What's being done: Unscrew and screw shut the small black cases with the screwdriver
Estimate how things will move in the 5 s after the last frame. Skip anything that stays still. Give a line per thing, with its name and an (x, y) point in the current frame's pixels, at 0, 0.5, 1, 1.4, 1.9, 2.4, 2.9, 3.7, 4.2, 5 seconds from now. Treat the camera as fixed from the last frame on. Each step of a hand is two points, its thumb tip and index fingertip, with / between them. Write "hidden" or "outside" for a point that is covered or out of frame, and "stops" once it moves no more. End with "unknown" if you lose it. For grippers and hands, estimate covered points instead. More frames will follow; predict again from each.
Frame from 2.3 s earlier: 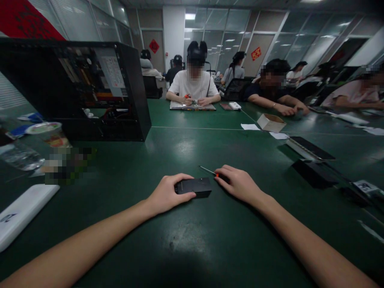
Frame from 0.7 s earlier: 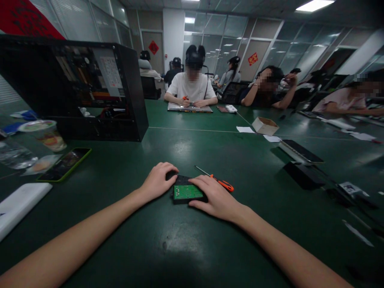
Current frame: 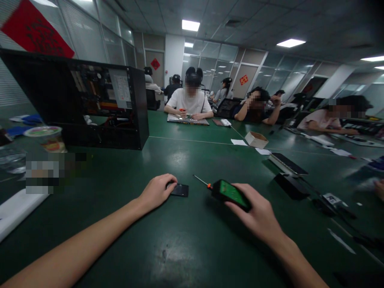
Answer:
black case with green circuit board: (232, 196) (265, 205) (297, 213) (322, 219) stops
flat black case lid: (178, 190) (183, 191) (192, 198) (181, 190) (240, 196) (324, 213) (324, 215) (327, 215) (324, 212) (331, 216)
left hand: (176, 184)/(178, 185) (183, 189)/(185, 185) (187, 195)/(187, 193) (184, 192)/(185, 193) (188, 198)/(187, 198) (187, 196)/(187, 204) (188, 199)/(188, 207) (189, 204)/(188, 211) stops

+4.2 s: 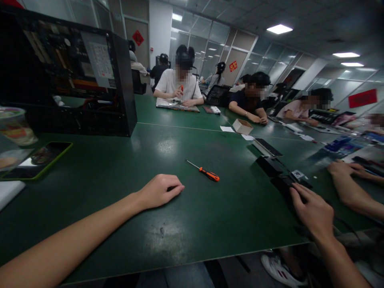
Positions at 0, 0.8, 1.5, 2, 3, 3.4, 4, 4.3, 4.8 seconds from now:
small closed black case: (269, 166) (269, 166) (269, 166) (269, 166) (269, 166) (269, 166) (269, 166) (262, 162) (177, 174)
left hand: (183, 188)/(182, 195) (183, 189)/(182, 195) (184, 191)/(182, 196) (184, 192)/(182, 196) (184, 194)/(182, 198) (184, 195)/(182, 199) (184, 196)/(182, 199) (183, 193)/(182, 196) (177, 173)/(177, 162)
right hand: (292, 190)/(291, 184) (288, 191)/(301, 191) (290, 190)/(300, 189) (297, 190)/(301, 189) (289, 190)/(290, 182) (284, 192)/(285, 182) (276, 167)/(283, 171) (257, 160)/(266, 161) (181, 183)/(184, 177)

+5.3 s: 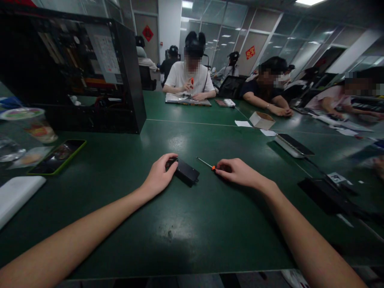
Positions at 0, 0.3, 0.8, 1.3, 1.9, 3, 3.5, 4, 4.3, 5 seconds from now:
orange and black screwdriver: (216, 169) (210, 163) (198, 169) (215, 154) (200, 161) (201, 156) (206, 158) (206, 158) (205, 159) (203, 160)
left hand: (178, 163)/(179, 156) (189, 176)/(185, 161) (190, 186)/(183, 156) (193, 185)/(185, 158) stops
right hand: (216, 172)/(217, 172) (208, 163)/(206, 165) (199, 168)/(197, 171) (212, 142)/(212, 136) (196, 159)/(196, 160) (192, 152)/(197, 151) (203, 163)/(200, 159) (203, 155)/(197, 155) (201, 156)/(197, 157) (199, 158)/(197, 158)

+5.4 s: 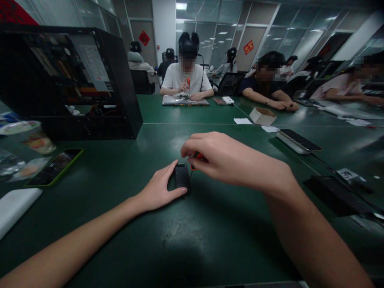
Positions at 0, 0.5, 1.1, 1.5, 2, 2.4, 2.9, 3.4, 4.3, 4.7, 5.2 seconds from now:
orange and black screwdriver: (194, 164) (194, 163) (194, 163) (187, 155) (188, 154) (187, 154) (187, 156) (184, 158) stops
right hand: (193, 161)/(187, 162) (190, 166)/(180, 162) (194, 162)/(182, 159) (190, 154)/(179, 152) (189, 152)/(180, 149) (187, 152)/(179, 149) (183, 158)/(177, 157) (187, 158)/(172, 155) (184, 156)/(175, 157) (188, 159)/(172, 158) (180, 160)/(179, 159)

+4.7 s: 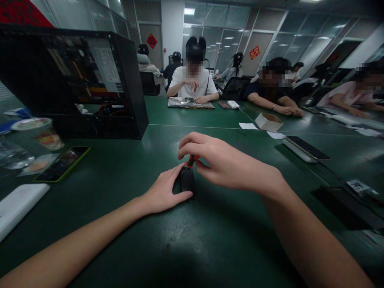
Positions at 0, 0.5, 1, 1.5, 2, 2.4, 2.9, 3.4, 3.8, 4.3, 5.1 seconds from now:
orange and black screwdriver: (191, 162) (192, 162) (193, 165) (212, 186) (218, 190) (214, 192) (211, 189) (211, 191) (212, 191) (212, 192) (204, 196)
small closed black case: (188, 183) (187, 183) (187, 183) (188, 190) (182, 196) (181, 191) (181, 190) (181, 193) stops
left hand: (192, 194)/(188, 164) (192, 194)/(188, 165) (192, 194)/(187, 163) (191, 201)/(189, 167) (190, 214)/(193, 188) (191, 205)/(191, 185) (191, 201)/(191, 186) (191, 208)/(190, 188) (192, 205)/(190, 189) (191, 207)/(189, 189) (192, 211)/(190, 188)
right hand: (196, 162)/(180, 161) (188, 164)/(186, 162) (197, 164)/(185, 166) (218, 189)/(221, 194) (222, 193)/(224, 199) (222, 195)/(220, 202) (220, 191)/(215, 198) (221, 192)/(215, 197) (221, 193)/(215, 198) (223, 194)/(215, 199) (215, 198)/(210, 205)

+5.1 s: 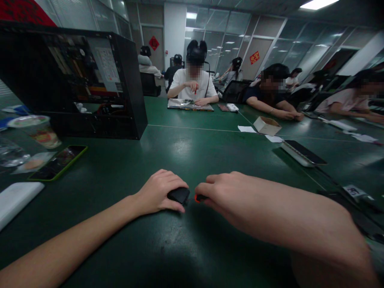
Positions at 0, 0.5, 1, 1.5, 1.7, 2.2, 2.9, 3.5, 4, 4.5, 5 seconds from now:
orange and black screwdriver: (200, 198) (202, 199) (203, 194) (213, 194) (207, 196) (203, 192) (201, 187) (198, 189) (200, 187) (200, 186) (198, 184)
small closed black case: (178, 194) (179, 193) (179, 193) (178, 192) (177, 191) (177, 189) (176, 185) (175, 184) (175, 178) (179, 178) (179, 175)
left hand: (188, 212)/(187, 189) (190, 209)/(188, 189) (190, 207)/(187, 188) (190, 207)/(187, 188) (189, 204)/(187, 187) (187, 200)/(185, 185) (184, 191)/(181, 179) (182, 196)/(178, 169) (179, 187)/(175, 161) (182, 188)/(177, 160) (184, 185)/(176, 161)
right hand: (211, 199)/(205, 206) (208, 202)/(209, 209) (200, 202)/(208, 204) (202, 205)/(214, 206) (194, 204)/(204, 204) (189, 198)/(197, 194) (194, 186)/(189, 181) (192, 191)/(184, 182) (194, 188)/(186, 179) (195, 185)/(186, 178) (196, 185)/(187, 176)

